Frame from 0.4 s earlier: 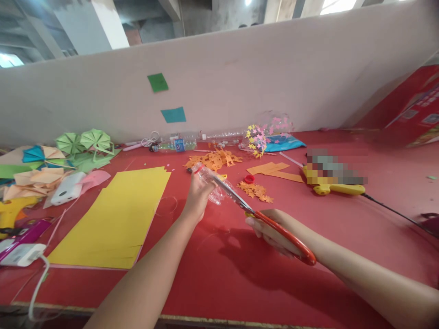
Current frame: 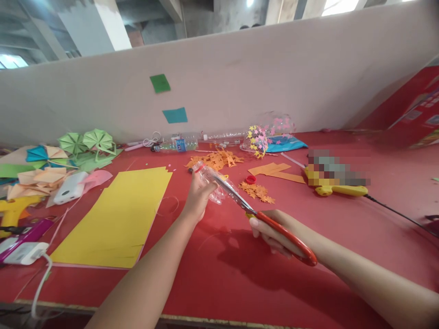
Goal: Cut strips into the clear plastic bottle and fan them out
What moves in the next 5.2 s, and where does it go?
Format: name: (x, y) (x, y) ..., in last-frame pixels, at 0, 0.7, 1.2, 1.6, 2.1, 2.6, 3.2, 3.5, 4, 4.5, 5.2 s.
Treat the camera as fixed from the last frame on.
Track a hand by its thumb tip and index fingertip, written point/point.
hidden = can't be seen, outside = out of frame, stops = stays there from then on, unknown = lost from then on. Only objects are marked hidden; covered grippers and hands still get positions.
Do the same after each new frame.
clear plastic bottle top: (211, 184) (214, 186) (213, 185) (204, 180) (201, 179) (195, 178) (201, 180) (201, 180) (202, 180) stops
left hand: (219, 182)/(207, 168) (225, 186)/(214, 171) (225, 184)/(213, 173) (215, 180)/(203, 169) (200, 175)/(197, 169) (193, 174)/(191, 169) (203, 172)/(200, 170) (203, 171)/(199, 171) (206, 172)/(200, 171) (204, 172)/(198, 171) (210, 175)/(201, 171)
right hand: (245, 217)/(260, 237) (242, 219)/(266, 236) (242, 222)/(271, 236) (247, 216)/(262, 238) (245, 224)/(264, 233) (250, 228)/(276, 229) (248, 231)/(267, 238) (247, 226)/(263, 243) (246, 227)/(261, 244) (242, 224)/(267, 241) (243, 224)/(266, 240)

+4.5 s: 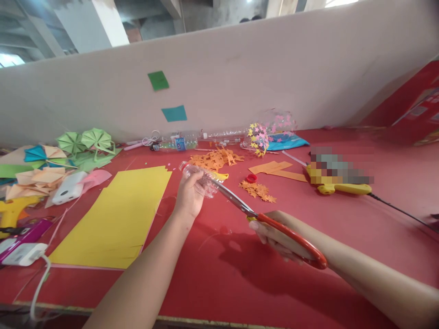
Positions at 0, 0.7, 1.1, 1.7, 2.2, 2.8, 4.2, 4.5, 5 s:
clear plastic bottle top: (201, 180) (204, 180) (207, 182) (207, 182) (211, 185) (211, 184) (201, 177) (200, 178) (195, 176)
left hand: (204, 171)/(197, 170) (209, 175)/(201, 170) (214, 179)/(205, 168) (215, 180)/(205, 168) (220, 183)/(211, 168) (222, 185)/(211, 169) (198, 168)/(197, 168) (201, 172)/(199, 169) (193, 170)/(194, 168)
right hand: (243, 224)/(269, 241) (243, 224)/(267, 240) (247, 218)/(262, 240) (246, 216)/(264, 241) (243, 215)/(266, 240) (246, 214)/(263, 236) (246, 223)/(264, 233) (244, 226)/(272, 231) (249, 228)/(276, 229)

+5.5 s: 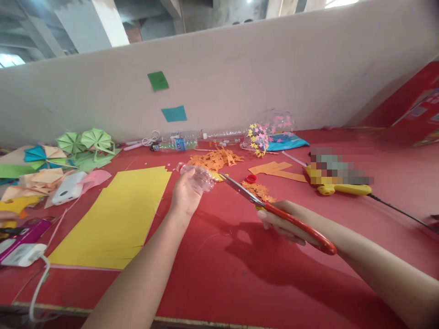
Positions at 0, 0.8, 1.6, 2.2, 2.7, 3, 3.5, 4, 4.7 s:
clear plastic bottle top: (198, 177) (201, 178) (199, 180) (200, 181) (200, 181) (204, 181) (203, 180) (206, 182) (211, 185)
red-handled scissors: (271, 209) (269, 212) (267, 221) (267, 220) stops
left hand: (196, 170)/(196, 169) (204, 176)/(201, 168) (202, 172)/(197, 170) (205, 173)/(199, 171) (205, 173)/(198, 170) (210, 175)/(202, 170) (211, 175)/(202, 170) (214, 179)/(204, 168) (221, 184)/(212, 170)
right hand: (254, 217)/(271, 230) (252, 215)/(266, 234) (248, 222)/(262, 242) (248, 223)/(264, 244) (244, 223)/(270, 242) (249, 217)/(264, 241) (246, 217)/(267, 240) stops

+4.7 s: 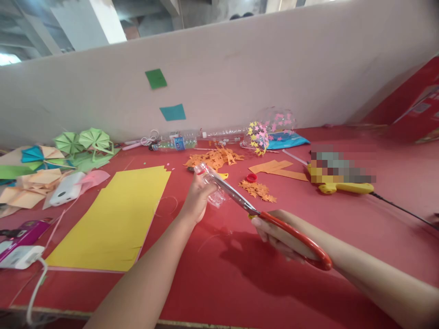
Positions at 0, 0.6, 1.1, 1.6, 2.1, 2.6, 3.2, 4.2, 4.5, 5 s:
clear plastic bottle top: (211, 185) (212, 185) (215, 188) (214, 186) (203, 179) (193, 177) (193, 177) (197, 179) (192, 177) (200, 178)
red-handled scissors: (266, 218) (266, 217) (266, 216) (266, 215) (265, 219) (268, 215) (269, 215) (268, 220) (270, 217) (272, 209)
left hand: (220, 184)/(211, 169) (222, 186)/(213, 171) (225, 188)/(216, 174) (226, 188)/(216, 173) (200, 170)/(200, 168) (191, 173)/(190, 169) (192, 174)/(191, 170) (198, 174)/(195, 168) (193, 172)/(189, 168) (206, 175)/(200, 168)
right hand: (244, 217)/(268, 240) (248, 218)/(267, 240) (244, 217)/(268, 239) (245, 217)/(269, 238) (245, 228)/(267, 238) (251, 230)/(278, 229) (251, 228)/(273, 233) (251, 230)/(269, 241) (254, 231)/(273, 237) (255, 213)/(270, 233)

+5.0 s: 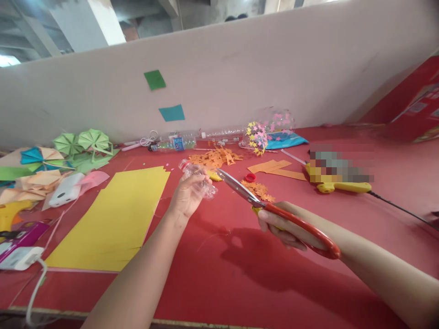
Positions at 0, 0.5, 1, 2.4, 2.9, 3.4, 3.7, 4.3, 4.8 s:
clear plastic bottle top: (199, 178) (197, 180) (198, 181) (200, 181) (206, 183) (205, 182) (209, 185) stops
red-handled scissors: (270, 208) (265, 218) stops
left hand: (205, 175)/(199, 168) (200, 175)/(194, 169) (202, 174)/(195, 170) (207, 177)/(199, 168) (214, 181)/(204, 170) (212, 181)/(202, 169) (219, 185)/(209, 171) (219, 185)/(210, 171) (223, 189)/(213, 174)
right hand: (254, 213)/(269, 232) (248, 222)/(263, 241) (247, 224)/(263, 243) (242, 227)/(269, 240) (247, 223)/(266, 241) (241, 224)/(265, 241) (246, 218)/(263, 243) (243, 217)/(264, 240) (244, 216)/(265, 239)

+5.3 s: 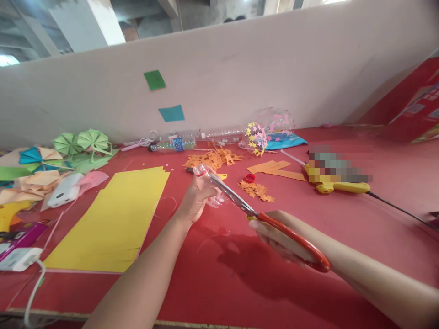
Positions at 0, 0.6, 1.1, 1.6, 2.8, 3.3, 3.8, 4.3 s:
clear plastic bottle top: (210, 186) (215, 186) (193, 174) (197, 176) stops
left hand: (222, 190)/(212, 174) (211, 173)/(214, 172) (188, 169)/(191, 165) (194, 176)/(196, 166) (201, 176)/(195, 166) stops
right hand: (242, 225)/(270, 241) (242, 222)/(268, 232) (249, 222)/(277, 227) (249, 222)/(275, 229) (249, 225)/(271, 234) (247, 228)/(275, 233) (248, 234)/(271, 239) (245, 228)/(271, 237)

